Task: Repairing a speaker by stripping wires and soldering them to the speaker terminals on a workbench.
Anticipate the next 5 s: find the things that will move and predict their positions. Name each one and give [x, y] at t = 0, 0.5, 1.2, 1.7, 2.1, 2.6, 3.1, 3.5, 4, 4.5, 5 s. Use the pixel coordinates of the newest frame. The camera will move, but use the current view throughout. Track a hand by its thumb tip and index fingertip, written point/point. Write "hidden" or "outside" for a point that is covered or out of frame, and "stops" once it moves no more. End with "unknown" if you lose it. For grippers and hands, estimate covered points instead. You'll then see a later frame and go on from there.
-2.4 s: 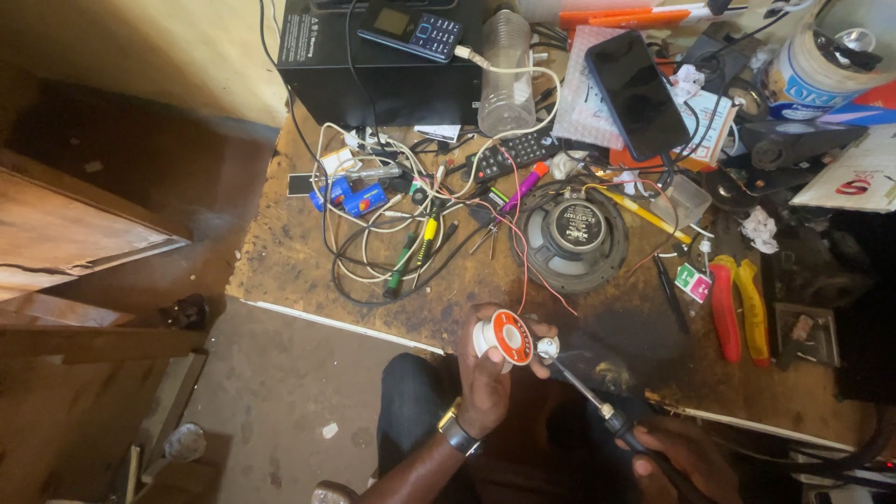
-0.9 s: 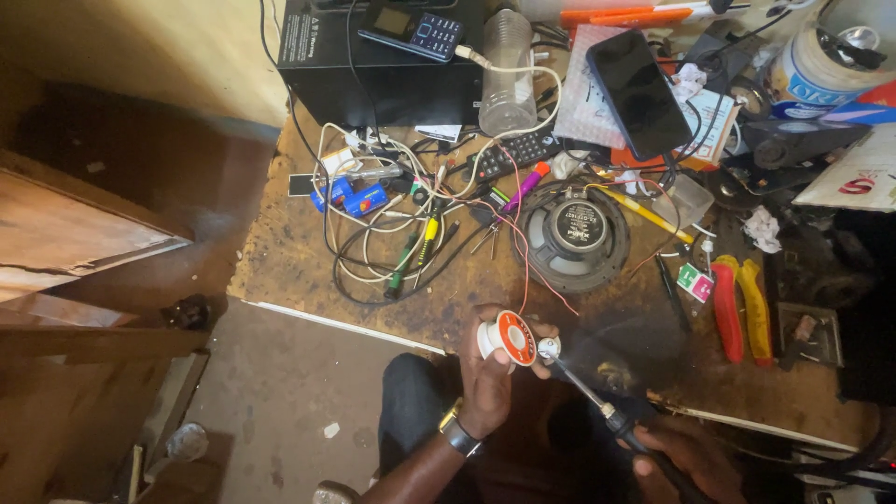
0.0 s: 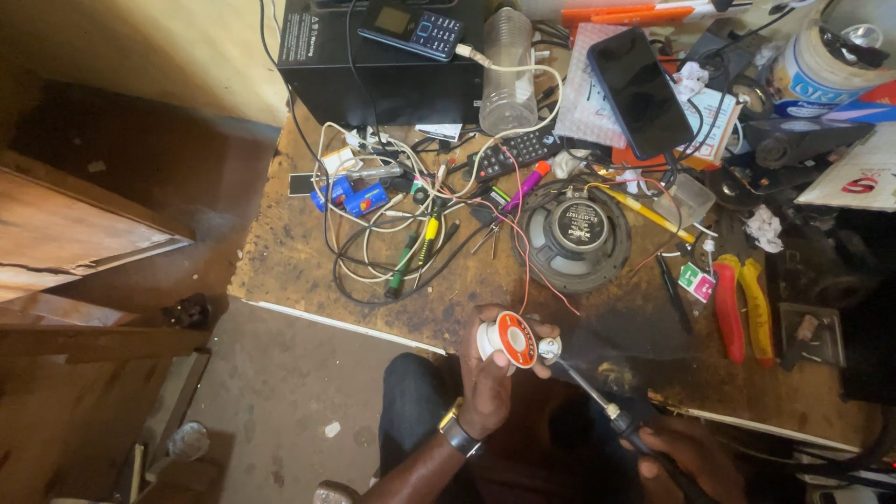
orange and white solder spool: [511, 340] [511, 340] [511, 340] [511, 340] [512, 340] [511, 340] [511, 340] [512, 340] [510, 339] [505, 335] [496, 329]
black-handled soldering iron: [622, 420] [617, 422] [619, 422] [619, 422] [619, 423] [619, 424] [619, 424] [619, 424] [633, 421] [636, 349] [591, 328]
left hand: [506, 354]/[511, 320] [506, 353]/[511, 319] [506, 353]/[510, 320] [506, 353]/[512, 320] [506, 354]/[512, 320] [506, 353]/[512, 319] [506, 354]/[511, 321] [506, 353]/[512, 319] [504, 353]/[509, 319] [497, 348]/[507, 316] [480, 333]/[504, 310]
right hand: [641, 462]/[640, 435] [637, 462]/[637, 437] [635, 464]/[635, 438] [636, 461]/[639, 438] [637, 463]/[638, 438] [641, 469]/[641, 439] [638, 466]/[638, 439] [638, 465]/[641, 442] [659, 477]/[662, 438] [601, 389]/[615, 361] [531, 371]/[572, 341]

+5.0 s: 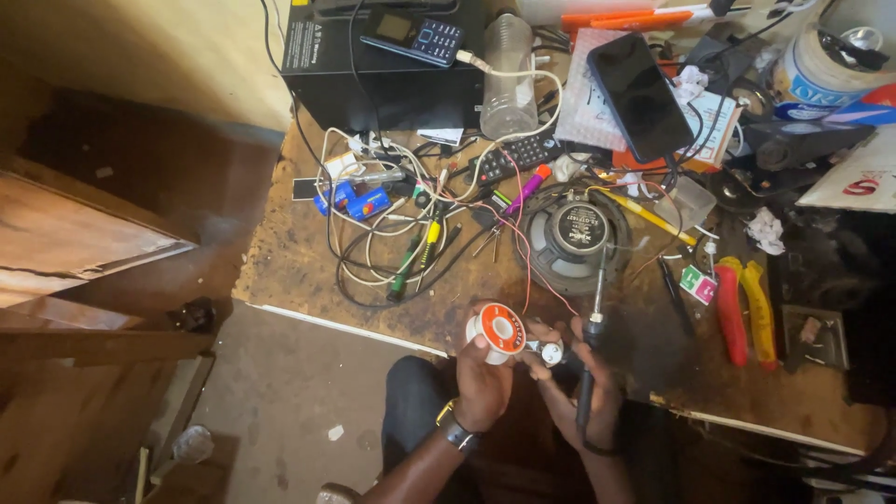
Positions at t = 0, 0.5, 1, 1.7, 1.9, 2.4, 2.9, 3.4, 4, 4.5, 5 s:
orange and white solder spool: [498, 332] [510, 323] [526, 328] [524, 327] [520, 327] [516, 324] [516, 321] [524, 332] [515, 328] [510, 332] [496, 342]
black-handled soldering iron: [594, 330] [717, 302] [702, 268] [676, 307] [627, 299] [604, 306] [579, 325] [612, 381] [600, 402] [602, 405] [596, 411]
white LED light bulb: [549, 353] [657, 321] [653, 292] [655, 276] stops
left hand: [482, 336]/[507, 313] [504, 326]/[514, 312] [525, 337]/[527, 311] [517, 331]/[527, 310] [512, 330]/[526, 314] [509, 331]/[520, 309] [516, 329]/[518, 310] [526, 337]/[533, 324] [514, 333]/[524, 318] [509, 341]/[515, 315] [496, 360]/[503, 323]
right hand: [534, 373]/[575, 344] [631, 333]/[676, 312] [627, 308]/[676, 277] [616, 336]/[655, 319] [579, 337]/[609, 310] [562, 340]/[586, 320] [546, 361]/[563, 340] [597, 426]/[611, 394] [613, 450]/[618, 411] [613, 449]/[621, 413] [621, 439]/[617, 415]

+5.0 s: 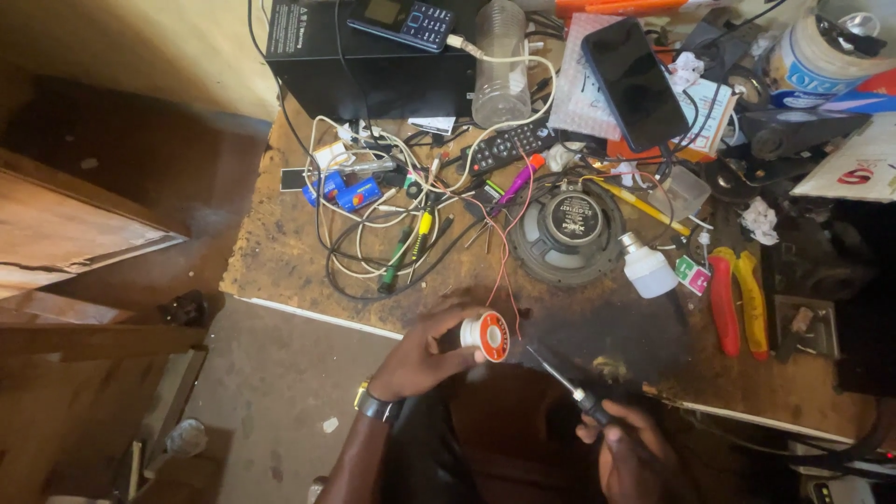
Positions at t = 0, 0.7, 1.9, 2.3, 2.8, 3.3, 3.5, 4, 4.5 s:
left hand: [487, 354]/[494, 316] [485, 361]/[497, 318] [484, 358]/[496, 317] [482, 356]/[493, 316] [487, 360]/[499, 319] [487, 361]/[500, 318] [487, 359]/[497, 318] [467, 347]/[473, 303] [476, 351]/[485, 310]

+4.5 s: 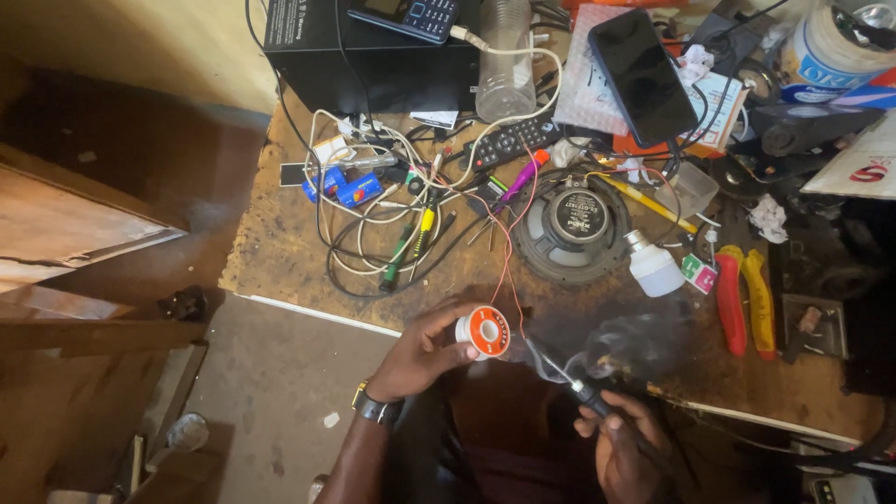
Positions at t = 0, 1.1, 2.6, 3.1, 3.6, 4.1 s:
orange and white solder spool: [484, 332] [447, 328] [442, 326] [442, 327] [442, 326] [418, 305]
black-handled soldering iron: [587, 395] [532, 377] [534, 381] [529, 379] [529, 379] [564, 388]
left hand: [480, 351]/[489, 308] [442, 344]/[447, 305] [437, 342]/[441, 303] [436, 341]/[440, 302] [438, 341]/[441, 304] [419, 321]/[407, 283]
right hand: [614, 418]/[607, 396] [545, 401]/[547, 380] [545, 410]/[546, 388] [539, 406]/[541, 384] [538, 406]/[541, 384] [580, 416]/[581, 393]

